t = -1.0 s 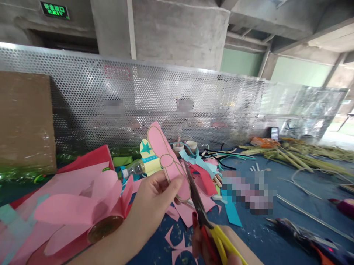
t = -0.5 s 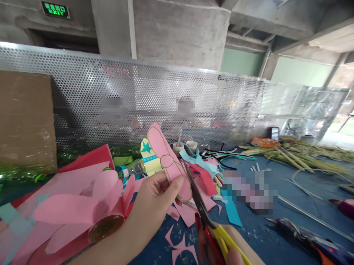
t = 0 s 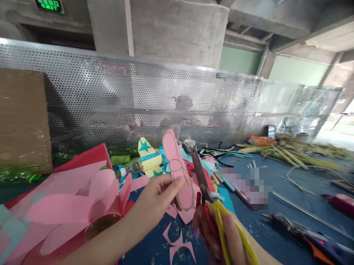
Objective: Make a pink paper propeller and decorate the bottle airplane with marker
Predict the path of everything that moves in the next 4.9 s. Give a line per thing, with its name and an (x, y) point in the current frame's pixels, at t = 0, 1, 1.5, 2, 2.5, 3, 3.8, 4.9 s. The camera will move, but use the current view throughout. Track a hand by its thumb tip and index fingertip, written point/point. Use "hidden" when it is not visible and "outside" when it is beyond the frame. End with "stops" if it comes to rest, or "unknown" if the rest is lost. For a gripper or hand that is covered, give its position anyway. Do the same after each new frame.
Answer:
scissors with yellow and red handles: (209, 202) (204, 210) (201, 214) (202, 215) (202, 216) (204, 216) (204, 218) (204, 219)
left hand: (190, 180)/(183, 199) (179, 170)/(176, 177) (180, 174)/(178, 178) (180, 176)/(178, 181) (180, 177)/(180, 181) (182, 177)/(179, 184) (181, 175)/(179, 181) (180, 174)/(178, 180)

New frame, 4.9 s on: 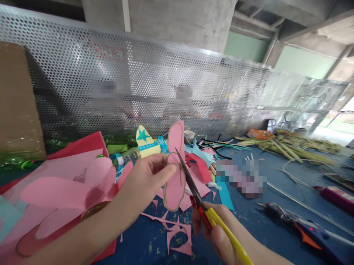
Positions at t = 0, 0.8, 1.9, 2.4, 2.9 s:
pink paper propeller cutout: (175, 163) (175, 163) (183, 173) stops
scissors with yellow and red handles: (204, 208) (204, 208) hidden hidden (215, 213)
left hand: (180, 164)/(178, 170) (179, 162)/(176, 171) (191, 168)/(190, 191) stops

